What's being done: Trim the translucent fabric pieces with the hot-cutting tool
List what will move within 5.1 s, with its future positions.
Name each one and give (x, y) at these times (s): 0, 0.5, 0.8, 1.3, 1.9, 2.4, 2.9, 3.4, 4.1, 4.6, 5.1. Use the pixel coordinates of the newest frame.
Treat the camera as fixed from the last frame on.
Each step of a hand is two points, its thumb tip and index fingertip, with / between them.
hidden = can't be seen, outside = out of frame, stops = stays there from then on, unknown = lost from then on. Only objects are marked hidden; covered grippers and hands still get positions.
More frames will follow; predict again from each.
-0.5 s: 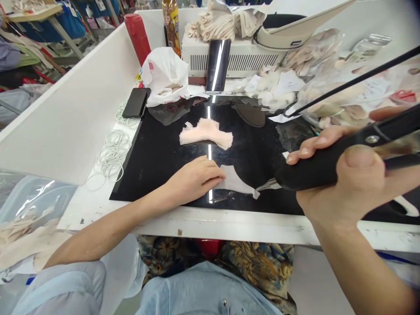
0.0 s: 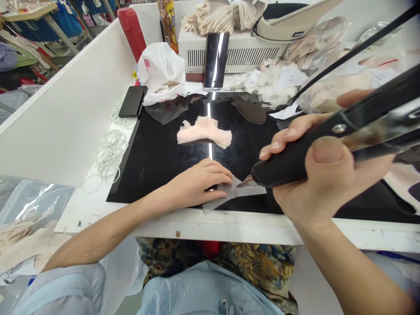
black hot-cutting tool: (351, 133) (350, 153) (350, 153) (355, 124) (351, 135) (350, 138) (349, 146) (339, 157) (388, 122) (400, 109) outside
translucent fabric piece: (230, 189) (232, 188) (232, 188) (232, 179) (234, 177) (234, 177) (234, 177) (234, 178) (237, 178) (238, 177) (235, 180)
left hand: (227, 194)/(237, 188) (229, 194)/(237, 187) (228, 194)/(236, 186) (228, 195)/(237, 185) (227, 202)/(238, 189) (228, 203)/(238, 188) (227, 207)/(237, 188) (227, 211)/(239, 187) (232, 207)/(240, 188) (230, 206)/(238, 190) (232, 179)/(239, 176)
right hand: (306, 143)/(352, 102) (301, 168)/(350, 115) (297, 168)/(357, 116) (298, 137)/(339, 110) (290, 150)/(333, 115) (297, 154)/(339, 115) (294, 163)/(333, 121) (291, 177)/(325, 132) (346, 129)/(396, 95) (319, 136)/(372, 103) (335, 122)/(382, 103)

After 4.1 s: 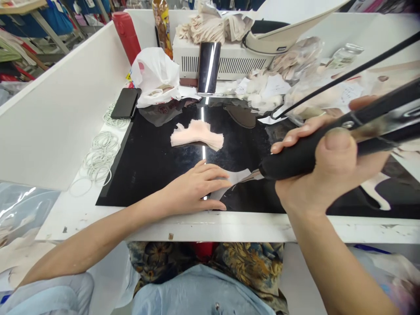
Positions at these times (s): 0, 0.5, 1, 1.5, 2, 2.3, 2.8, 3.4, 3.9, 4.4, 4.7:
black hot-cutting tool: (354, 129) (357, 120) (360, 110) (358, 107) (347, 116) (347, 117) (366, 118) (386, 119) (386, 117) (395, 86) (352, 79)
left hand: (225, 209)/(232, 190) (223, 207)/(230, 192) (224, 181)/(232, 178) (224, 186)/(238, 182) (220, 188)/(237, 185) (220, 188)/(237, 185) (217, 188)/(236, 186) (217, 189)/(235, 187) (219, 189)/(237, 188) (218, 177)/(219, 173) (220, 174)/(218, 176)
right hand: (321, 134)/(358, 107) (300, 140)/(340, 112) (312, 129)/(348, 113) (315, 133)/(340, 119) (311, 141)/(333, 130) (312, 142)/(339, 133) (329, 140)/(353, 129) (340, 142)/(364, 132) (332, 141)/(361, 131) (356, 148)/outside (243, 174)/(237, 157)

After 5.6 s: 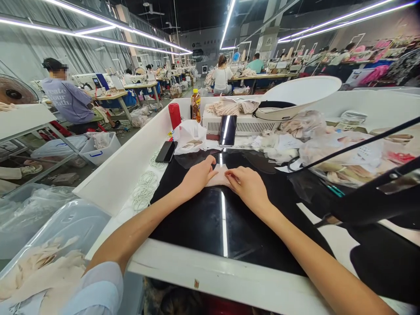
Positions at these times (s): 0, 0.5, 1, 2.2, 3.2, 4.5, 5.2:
translucent fabric piece: (340, 242) (340, 242) (340, 242) (345, 235) (346, 237) (345, 235) (343, 239)
left hand: (216, 173)/(215, 167) (217, 173)/(214, 173) (243, 190)/(238, 190) (328, 268)/(322, 255) (342, 263)/(332, 262) (324, 255)/(323, 263) (320, 254)/(319, 262)
right hand: (227, 175)/(226, 177) (225, 182)/(223, 180) (324, 245)/(314, 242) (351, 262)/(338, 257) (350, 261)/(341, 260) (349, 258)/(344, 258) (360, 238)/(355, 243)

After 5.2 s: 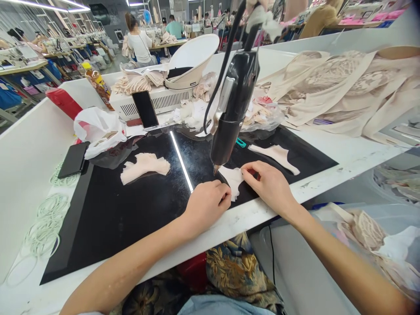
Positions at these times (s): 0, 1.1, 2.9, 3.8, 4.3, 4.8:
translucent fabric piece: (232, 179) (238, 159) (188, 201) (162, 213) (173, 199) (178, 199)
left hand: (226, 195)/(227, 200) (240, 203)/(233, 189) (180, 190)/(178, 192) (158, 197)/(158, 199) (167, 186)/(168, 186) (167, 192)/(171, 190)
right hand: (244, 171)/(243, 175) (240, 143)/(243, 149) unknown

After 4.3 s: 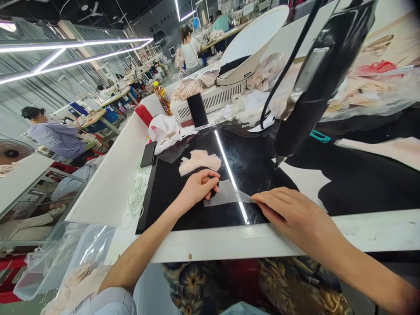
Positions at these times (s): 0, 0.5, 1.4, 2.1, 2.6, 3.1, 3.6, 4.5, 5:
left hand: (219, 180)/(219, 180) (219, 186)/(223, 185) (217, 186)/(219, 184) (216, 186)/(218, 183) (216, 186)/(218, 182) (220, 187)/(223, 181) (353, 178)/(395, 174) (403, 174)/outside outside/(376, 238)
right hand: (263, 205)/(253, 199) (289, 196)/(280, 190) (346, 157)/(357, 144) outside outside outside outside outside (410, 245)/(361, 226)

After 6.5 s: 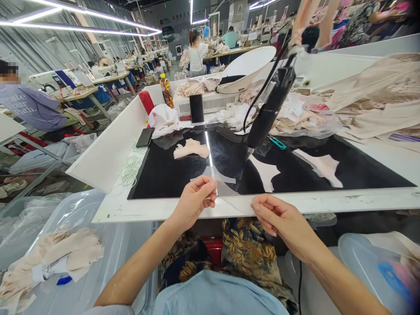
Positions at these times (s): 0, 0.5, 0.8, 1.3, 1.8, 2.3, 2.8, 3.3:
translucent fabric piece: (226, 192) (212, 190) (211, 189) (208, 189) (202, 194) (202, 208) (199, 201) (211, 187)
left hand: (220, 182)/(213, 191) (200, 177)/(194, 187) (197, 178)/(192, 184) (192, 178)/(188, 185) (186, 177)/(183, 182) (186, 176)/(183, 183) (192, 185)/(190, 191) (206, 174)/(209, 176)
right hand: (251, 204)/(252, 210) (241, 197)/(253, 215) (237, 200)/(241, 208) (235, 194)/(243, 207) (221, 207)/(231, 218) (213, 220)/(219, 227) (213, 197)/(206, 197) (214, 179)/(216, 187)

